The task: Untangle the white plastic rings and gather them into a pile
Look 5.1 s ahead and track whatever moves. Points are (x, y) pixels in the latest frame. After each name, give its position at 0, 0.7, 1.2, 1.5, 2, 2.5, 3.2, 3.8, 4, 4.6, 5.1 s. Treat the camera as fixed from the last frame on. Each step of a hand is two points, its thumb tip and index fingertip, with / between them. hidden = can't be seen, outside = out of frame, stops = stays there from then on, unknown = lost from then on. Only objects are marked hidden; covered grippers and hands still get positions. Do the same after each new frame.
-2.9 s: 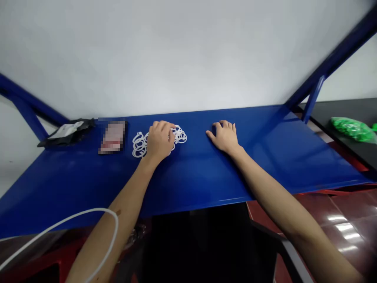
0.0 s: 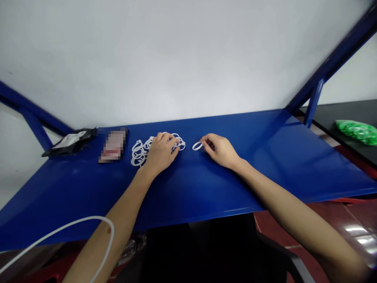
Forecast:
white plastic ring: (198, 145) (198, 147) (197, 148) (200, 147) (212, 143) hidden hidden hidden hidden hidden hidden
white plastic ring: (178, 144) (191, 147) (193, 149) (196, 145) (211, 142) hidden hidden hidden hidden hidden (212, 141)
white plastic ring: hidden hidden hidden (187, 148) (187, 148) (187, 148) (192, 151) (193, 151) (193, 152) (196, 153) (215, 142)
left hand: (179, 147)/(179, 143) (194, 152)/(193, 152) (196, 155)/(196, 140) (193, 154)/(194, 141) (185, 154)/(183, 146) (181, 149)/(181, 151) (192, 149)/(193, 143) (198, 157)/(197, 146) (198, 156)/(197, 145) (201, 158)/(199, 149) (188, 151)/(187, 150)
right hand: (204, 143)/(201, 144) (196, 150)/(192, 146) (200, 146)/(195, 149) (201, 143)/(198, 145) (214, 141)/(216, 142) (200, 148)/(196, 142) (196, 150)/(194, 149) (196, 147)/(199, 147) (196, 147)/(197, 147) (197, 145)/(200, 151) (215, 135)/(218, 136)

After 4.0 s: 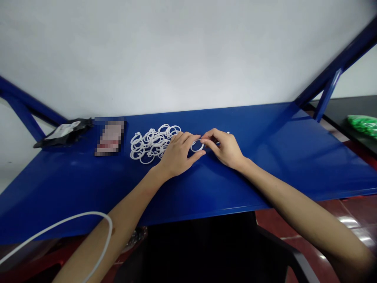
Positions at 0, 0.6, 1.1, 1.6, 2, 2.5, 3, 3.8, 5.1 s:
white plastic ring: (197, 145) (200, 147) (220, 136) (216, 141) (216, 141) (216, 141) (216, 141) hidden hidden
white plastic ring: hidden hidden (190, 140) (185, 128) (185, 128) (185, 129) (190, 130) (199, 138) (199, 136)
left hand: (203, 150)/(201, 139) (206, 152)/(203, 142) (191, 145)/(189, 144) (187, 130)/(186, 134) (187, 131)/(186, 135) (187, 131)/(185, 135) (195, 134)/(191, 136) (199, 139)/(198, 138) (173, 132)/(175, 131)
right hand: (201, 140)/(202, 140) (202, 139)/(205, 145) (220, 128)/(223, 130) (177, 180)/(158, 174) (171, 187)/(148, 186) (175, 185)/(152, 182) (187, 159)/(180, 153) (199, 137)/(203, 139) (206, 129)/(203, 133)

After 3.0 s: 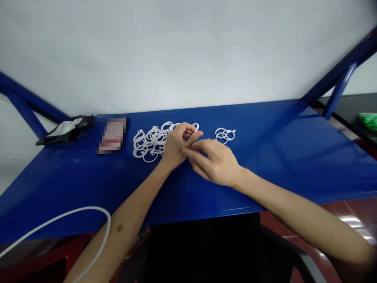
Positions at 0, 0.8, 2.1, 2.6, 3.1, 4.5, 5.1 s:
white plastic ring: (194, 128) (204, 136) (204, 134) (219, 131) hidden hidden hidden
white plastic ring: hidden hidden hidden (176, 130) (193, 133) (218, 127) hidden
white plastic ring: hidden hidden hidden hidden hidden (173, 133) (184, 129)
left hand: (200, 132)/(195, 134) (205, 137)/(202, 136) (177, 129)/(178, 129) (176, 132)/(177, 134) (200, 141)/(198, 138) (176, 136)/(175, 134) (184, 134)/(185, 135)
right hand: (192, 158)/(184, 152) (204, 135)/(208, 137) (212, 127)/(208, 131) (220, 129)/(219, 128) (200, 141)/(198, 134) (221, 122)/(219, 122) (202, 138)/(198, 126)

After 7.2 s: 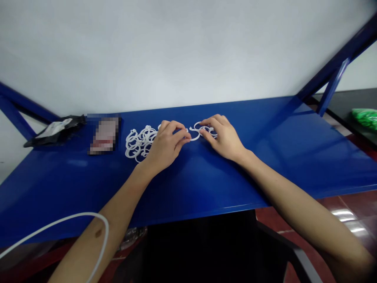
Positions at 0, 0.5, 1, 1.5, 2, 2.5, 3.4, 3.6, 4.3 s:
white plastic ring: (194, 134) (198, 140) (193, 144) (203, 131) (204, 131) hidden hidden hidden hidden
white plastic ring: hidden hidden (165, 127) (165, 127) (173, 127) (186, 148) (200, 133) (204, 127) hidden
white plastic ring: hidden hidden hidden hidden hidden (164, 128) (164, 128) (165, 128) (189, 139)
left hand: (188, 137)/(190, 139) (187, 137)/(192, 142) (197, 150)/(194, 139) (166, 134)/(166, 130) (175, 129)/(177, 126) (191, 137)/(186, 135) (162, 121)/(164, 115) (167, 132)/(166, 128) (190, 139)/(190, 141)
right hand: (201, 131)/(200, 126) (199, 133)/(193, 129) (194, 140)/(196, 139) (206, 125)/(205, 129) (211, 122)/(209, 122) (193, 141)/(191, 141) (205, 127)/(204, 132) (208, 123)/(206, 124) (196, 139)/(192, 139)

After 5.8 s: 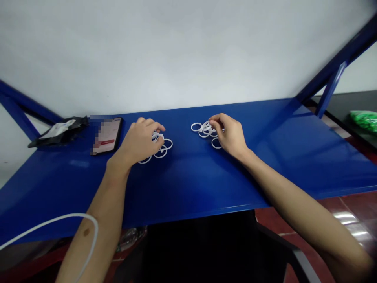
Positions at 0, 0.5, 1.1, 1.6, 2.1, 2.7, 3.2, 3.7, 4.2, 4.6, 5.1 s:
white plastic ring: hidden (159, 134) (190, 143) (193, 141) (194, 143) (209, 129) hidden hidden hidden hidden hidden
white plastic ring: hidden hidden hidden hidden hidden (156, 139) (189, 142) (188, 149) (203, 133) hidden hidden
white plastic ring: hidden hidden hidden hidden hidden (170, 143) (170, 143) (170, 143) (170, 143) (175, 141) (184, 144)
left hand: (160, 136)/(165, 131) (162, 133)/(166, 130) (188, 141)/(192, 131) (194, 148)/(195, 134) (195, 150)/(194, 130) (155, 141)/(158, 141) (184, 139)/(187, 140) (187, 138)/(189, 135) (165, 136)/(174, 133) (172, 134)/(172, 136) (183, 138)/(184, 142)
right hand: (212, 120)/(210, 122) (212, 123)/(211, 122) (193, 143)/(190, 142) (197, 132)/(197, 137) (194, 141)/(195, 140) (211, 125)/(211, 125) (195, 142)/(189, 134) (191, 146)/(190, 142) (206, 127)/(206, 131) (214, 123)/(213, 121) (190, 152)/(183, 149)

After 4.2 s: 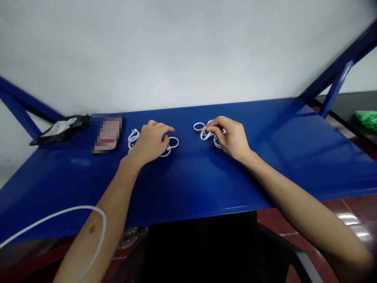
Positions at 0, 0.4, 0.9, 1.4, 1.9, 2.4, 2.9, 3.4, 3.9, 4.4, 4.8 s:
white plastic ring: (173, 142) (177, 140) (187, 143) (190, 144) (200, 135) (212, 129) hidden hidden hidden hidden hidden
white plastic ring: hidden hidden hidden hidden hidden (148, 129) (187, 141) (190, 136) (197, 133) (210, 131) hidden
white plastic ring: hidden hidden hidden hidden (167, 150) (167, 150) (167, 150) (167, 150) (167, 150) (176, 144) (187, 137)
left hand: (167, 135)/(175, 132) (174, 133)/(174, 135) (185, 137)/(186, 142) (190, 136)/(192, 143) (158, 124)/(166, 124) (151, 127)/(152, 129) (183, 137)/(178, 143) (185, 135)/(183, 141) (168, 133)/(176, 132) (172, 137)/(171, 140) (185, 133)/(179, 134)
right hand: (208, 126)/(209, 131) (216, 122)/(215, 120) (193, 151)/(185, 149) (196, 142)/(195, 141) (207, 129)/(206, 133) (210, 127)/(211, 128) (190, 156)/(185, 146) (198, 138)/(191, 134) (206, 129)/(202, 133) (211, 126)/(208, 123) (196, 140)/(195, 135)

